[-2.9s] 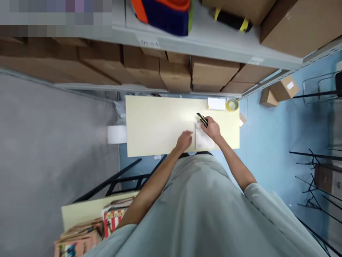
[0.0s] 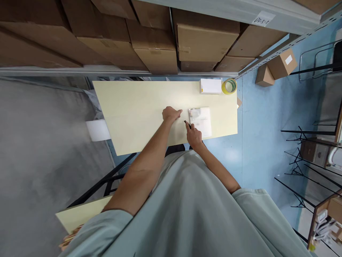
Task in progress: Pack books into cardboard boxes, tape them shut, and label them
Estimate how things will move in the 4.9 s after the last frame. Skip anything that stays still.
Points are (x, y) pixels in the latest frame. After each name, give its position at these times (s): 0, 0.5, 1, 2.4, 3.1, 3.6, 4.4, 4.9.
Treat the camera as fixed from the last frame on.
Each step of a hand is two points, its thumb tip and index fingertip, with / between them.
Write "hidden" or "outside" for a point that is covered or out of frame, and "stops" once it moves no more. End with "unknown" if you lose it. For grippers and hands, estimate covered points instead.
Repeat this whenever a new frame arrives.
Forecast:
slim black and yellow utility knife: (189, 126) (190, 140) (199, 146) outside stops
book wrapped in white foam sheet: (200, 123) (200, 123) (200, 123) (200, 123) (200, 124) (205, 127) (219, 124) (217, 124)
right hand: (190, 132)/(186, 122) (195, 145)/(189, 137) (203, 151)/(197, 142) (219, 4)/outside (204, 122)/(209, 123) (206, 127)/(208, 127) (222, 123)/(218, 121) (221, 122)/(215, 118)

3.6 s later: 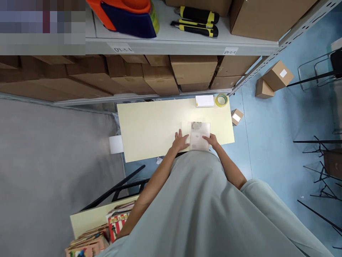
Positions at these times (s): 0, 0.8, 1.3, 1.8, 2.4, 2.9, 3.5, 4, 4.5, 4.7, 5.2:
book wrapped in white foam sheet: (200, 136) (209, 131) (205, 131) (190, 134) (158, 127) (145, 139) (137, 135) (134, 121) (134, 121) stops
left hand: (189, 145)/(187, 135) (198, 131)/(198, 132) (188, 130)/(190, 132) (186, 138)/(187, 136) (161, 139)/(164, 138) (126, 140)/(134, 135) (116, 137)/(131, 135) (121, 125)/(122, 122) (120, 129)/(118, 126) (116, 145)/(116, 142) (121, 198)/(126, 196)
right hand: (201, 135)/(204, 136) (213, 131)/(211, 129) (210, 129)/(207, 127) (195, 132)/(196, 127) (152, 139)/(160, 135) (149, 134)/(155, 135) (141, 129)/(154, 125) (137, 116)/(141, 116) unknown

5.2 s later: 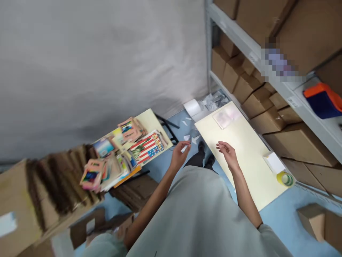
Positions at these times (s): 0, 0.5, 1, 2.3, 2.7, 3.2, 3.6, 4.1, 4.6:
brown folding cardboard box: hidden outside outside outside (139, 174) (218, 169) (236, 165) (243, 160) (235, 159)
left hand: (191, 145)/(188, 145) (142, 174)/(144, 175) (19, 241)/(36, 236) outside (53, 220)/(77, 202) (201, 175)/(197, 166) (237, 162)/(228, 154) (241, 143)/(237, 138) (225, 148)/(227, 142)
right hand: (219, 145)/(218, 143) (163, 166)/(166, 161) (44, 223)/(65, 208) outside (126, 218)/(163, 180) (257, 199)/(267, 188) (280, 201)/(278, 195) (271, 196)/(266, 195) (267, 185)/(258, 191)

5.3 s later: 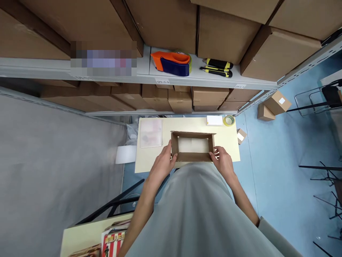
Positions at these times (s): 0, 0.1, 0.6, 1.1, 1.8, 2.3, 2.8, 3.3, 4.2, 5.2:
brown folding cardboard box: (193, 146) (194, 147) (195, 144) (195, 140) (196, 143) (203, 144) (203, 140) (213, 142) (202, 147) (202, 147)
left hand: (175, 153)/(173, 139) (177, 154)/(175, 141) (185, 159)/(183, 153) (180, 146)/(168, 125) (183, 140)/(180, 138) (191, 139)/(184, 132) (191, 132)/(187, 125) (203, 138)/(196, 129) (191, 147)/(187, 140) (188, 142)/(188, 142)
right hand: (211, 153)/(213, 150) (211, 152)/(212, 148) (210, 160)/(208, 151) (208, 146)/(218, 126) (209, 144)/(211, 139) (218, 142)/(222, 135) (216, 138)/(223, 129) (228, 138)/(233, 130) (216, 142)/(221, 134) (217, 142)/(222, 134)

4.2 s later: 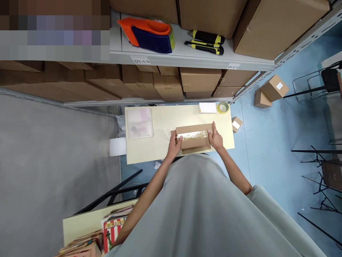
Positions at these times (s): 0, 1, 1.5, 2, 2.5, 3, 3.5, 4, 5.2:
orange and blue tape dispenser: (148, 35) (148, 35) (148, 35) (148, 35) (148, 35) (148, 35) (145, 33) (167, 79) (209, 145)
left hand: (181, 136)/(178, 129) (179, 132)/(179, 132) (179, 132)/(178, 132) (187, 135)/(178, 131) (186, 135)/(176, 130) (182, 134)/(175, 127) (182, 134)/(176, 128) (183, 133)/(177, 128) (192, 152)/(195, 143)
right hand: (209, 131)/(214, 122) (209, 130)/(214, 122) (210, 131)/(215, 122) (204, 135)/(213, 123) (204, 133)/(208, 123) (162, 70)/(172, 42) (143, 44)/(156, 36) (162, 91)/(172, 88) (209, 152)/(211, 147)

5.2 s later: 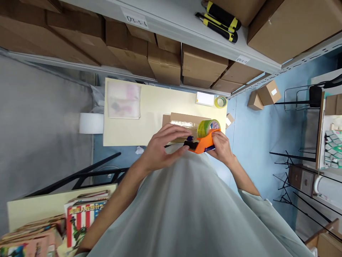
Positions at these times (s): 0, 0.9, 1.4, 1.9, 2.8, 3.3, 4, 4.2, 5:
orange and blue tape dispenser: (204, 139) (202, 145) (201, 149) (199, 158) (196, 162) (204, 153) (191, 137) (191, 131) (192, 128)
left hand: (189, 145)/(193, 136) (180, 151)/(185, 151) (175, 160)/(180, 159) (171, 176)/(175, 170) (154, 187)/(168, 190) (121, 187)/(126, 182) (160, 131)/(157, 132) (164, 126)/(161, 127) (173, 126)/(170, 127)
right hand: (202, 146)/(205, 142) (200, 153)/(203, 149) (198, 155)/(202, 153) (200, 158)/(204, 160) (198, 157)/(205, 164) (203, 156)/(208, 160) (189, 145)/(201, 144) (184, 140)/(200, 139) (183, 138)/(195, 135)

